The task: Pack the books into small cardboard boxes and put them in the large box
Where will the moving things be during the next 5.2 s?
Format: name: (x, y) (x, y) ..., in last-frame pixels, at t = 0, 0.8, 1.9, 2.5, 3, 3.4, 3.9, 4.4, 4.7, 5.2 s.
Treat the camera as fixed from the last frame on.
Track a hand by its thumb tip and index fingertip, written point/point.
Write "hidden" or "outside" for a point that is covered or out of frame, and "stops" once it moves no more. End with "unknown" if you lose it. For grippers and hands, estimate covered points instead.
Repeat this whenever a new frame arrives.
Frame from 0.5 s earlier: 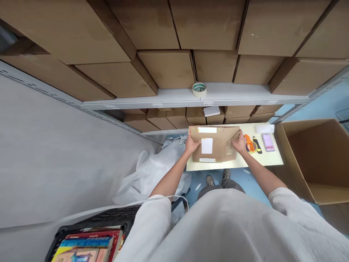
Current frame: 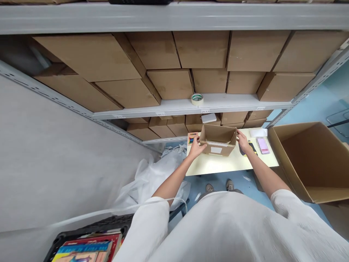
small cardboard box with white labels: (219, 140) (220, 142) (222, 150) stops
orange and blue tape dispenser: (242, 149) (242, 149) (242, 149) (243, 142) (242, 145) (242, 142) (232, 133) (230, 139) stops
left hand: (207, 143)/(202, 135) (209, 144)/(206, 139) (212, 147)/(211, 140) (222, 153)/(224, 147) (222, 153)/(223, 147) (222, 153)/(223, 147) (222, 153)/(223, 147) (222, 153)/(224, 147) (222, 153)/(223, 147) (215, 142)/(216, 140)
right hand: (236, 134)/(234, 127) (233, 136)/(233, 129) (233, 145)/(232, 141) (240, 144)/(239, 142) (240, 150)/(242, 149) (243, 147)/(244, 147) (240, 136)/(236, 136) (236, 141)/(237, 138) (234, 145)/(237, 139) (237, 145)/(238, 139)

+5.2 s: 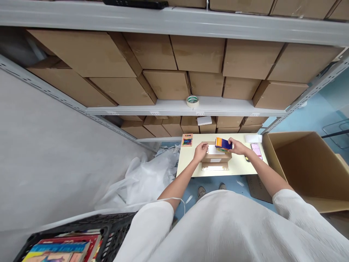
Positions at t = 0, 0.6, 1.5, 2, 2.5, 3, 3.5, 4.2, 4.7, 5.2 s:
orange and blue tape dispenser: (223, 144) (223, 145) (215, 145) (216, 145) (212, 145) (212, 146) (212, 145) (218, 147) (246, 149) (246, 150)
left hand: (208, 146)/(209, 144) (216, 144)/(212, 140) (203, 144)/(195, 138) unknown
right hand: (229, 151)/(230, 144) (230, 151)/(230, 145) (224, 150)/(223, 145) (223, 149)/(223, 144) (219, 148)/(218, 144) (220, 148)/(218, 144) (220, 148)/(217, 143) (225, 150)/(218, 143) (251, 152)/(245, 145) (251, 154)/(245, 147)

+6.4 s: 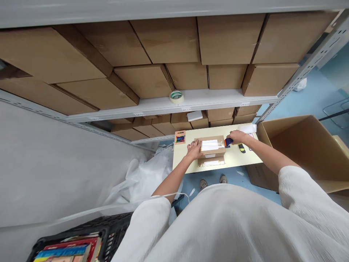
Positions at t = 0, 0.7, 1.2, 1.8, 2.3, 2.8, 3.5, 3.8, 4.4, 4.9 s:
small cardboard box with white labels: (211, 149) (211, 149) (213, 148) (209, 150) (205, 150) (204, 140) stops
orange and blue tape dispenser: (229, 142) (234, 148) (231, 141) (221, 146) stops
left hand: (203, 155)/(203, 142) (203, 155)/(202, 142) (203, 155)/(202, 142) (205, 155)/(206, 143) (204, 150)/(200, 142) (194, 137)/(188, 129) (196, 149)/(191, 141) (198, 144)/(191, 135) (191, 139)/(185, 137) (195, 140)/(197, 136)
right hand: (233, 143)/(229, 140) (236, 145)/(234, 143) (229, 150)/(229, 143) (220, 144)/(219, 141) (218, 147)/(217, 142) (219, 135)/(224, 125) (220, 144)/(222, 140) (218, 140)/(220, 135) (222, 137)/(223, 134) (222, 136)/(222, 134)

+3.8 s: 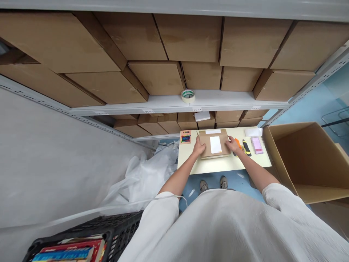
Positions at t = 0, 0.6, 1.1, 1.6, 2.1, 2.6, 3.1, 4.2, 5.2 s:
small cardboard box with white labels: (214, 143) (214, 139) (215, 140) (214, 143) (214, 144) (216, 144) (214, 144) (217, 144) (211, 132)
left hand: (206, 144)/(198, 135) (200, 140)/(193, 137) (205, 141)/(206, 137) (205, 154)/(204, 142) (207, 156)/(207, 136) (208, 156)/(208, 136) (207, 155)/(206, 135) (189, 137)/(190, 138) (197, 141)/(199, 136)
right hand: (226, 142)/(227, 136) (232, 139)/(231, 137) (232, 138)/(231, 136) (228, 144)/(225, 141) (221, 148)/(218, 147) (227, 147)/(227, 137) (226, 151)/(221, 132) (226, 151)/(222, 131) (221, 139)/(221, 127)

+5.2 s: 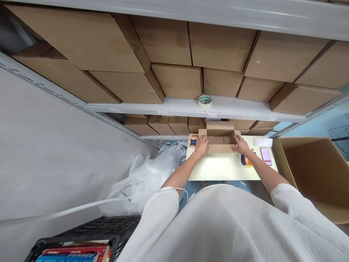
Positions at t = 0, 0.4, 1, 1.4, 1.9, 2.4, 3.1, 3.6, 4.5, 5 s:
white foam wrapping sheet: hidden hidden hidden hidden hidden hidden (149, 181) (138, 182) (184, 167) (210, 169)
left hand: (208, 147)/(209, 142) (204, 146)/(208, 140) (196, 174)/(195, 165) (192, 188)/(189, 178) (169, 200)/(164, 190) (160, 185)/(154, 181) (151, 182)/(143, 183) (142, 181)/(134, 180) (201, 179)/(203, 172) (208, 177)/(209, 175)
right hand: (232, 147)/(233, 135) (231, 146)/(231, 137) (218, 166)/(213, 162) (214, 177)/(209, 174) (177, 185)/(174, 183) (160, 175)/(157, 176) (140, 183)/(140, 181) (130, 177)/(129, 177) (216, 174)/(211, 172) (225, 176)/(222, 171)

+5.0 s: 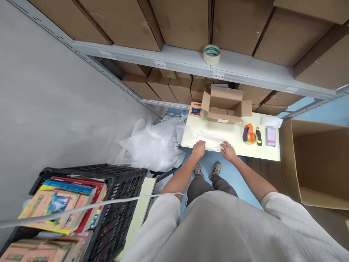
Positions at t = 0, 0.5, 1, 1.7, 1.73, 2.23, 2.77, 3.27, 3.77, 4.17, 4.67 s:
white foam wrapping sheet: (207, 140) (207, 142) (205, 140) (202, 139) (202, 139) (201, 138) (198, 138) stops
small pink book with colorful cover: (196, 110) (196, 110) (196, 110) (196, 110) (196, 110) (196, 110) (196, 110) (195, 110) (190, 113) (203, 134) (210, 139)
left hand: (204, 147)/(206, 145) (201, 146)/(204, 143) (198, 151)/(201, 135) (194, 145)/(195, 131) (193, 145)/(195, 132) (194, 148)/(193, 129) (187, 132)/(184, 125) (190, 115)/(188, 115) (183, 118)/(185, 119) (199, 138)/(196, 140) (204, 149)/(210, 141)
right hand: (222, 149)/(220, 145) (218, 147)/(216, 145) (215, 144)/(217, 137) (223, 143)/(226, 136) (223, 143)/(226, 137) (209, 143)/(211, 136) (207, 147)/(212, 136) (207, 146)/(212, 136) (208, 146)/(212, 136) (210, 140)/(209, 138) (216, 143)/(216, 142)

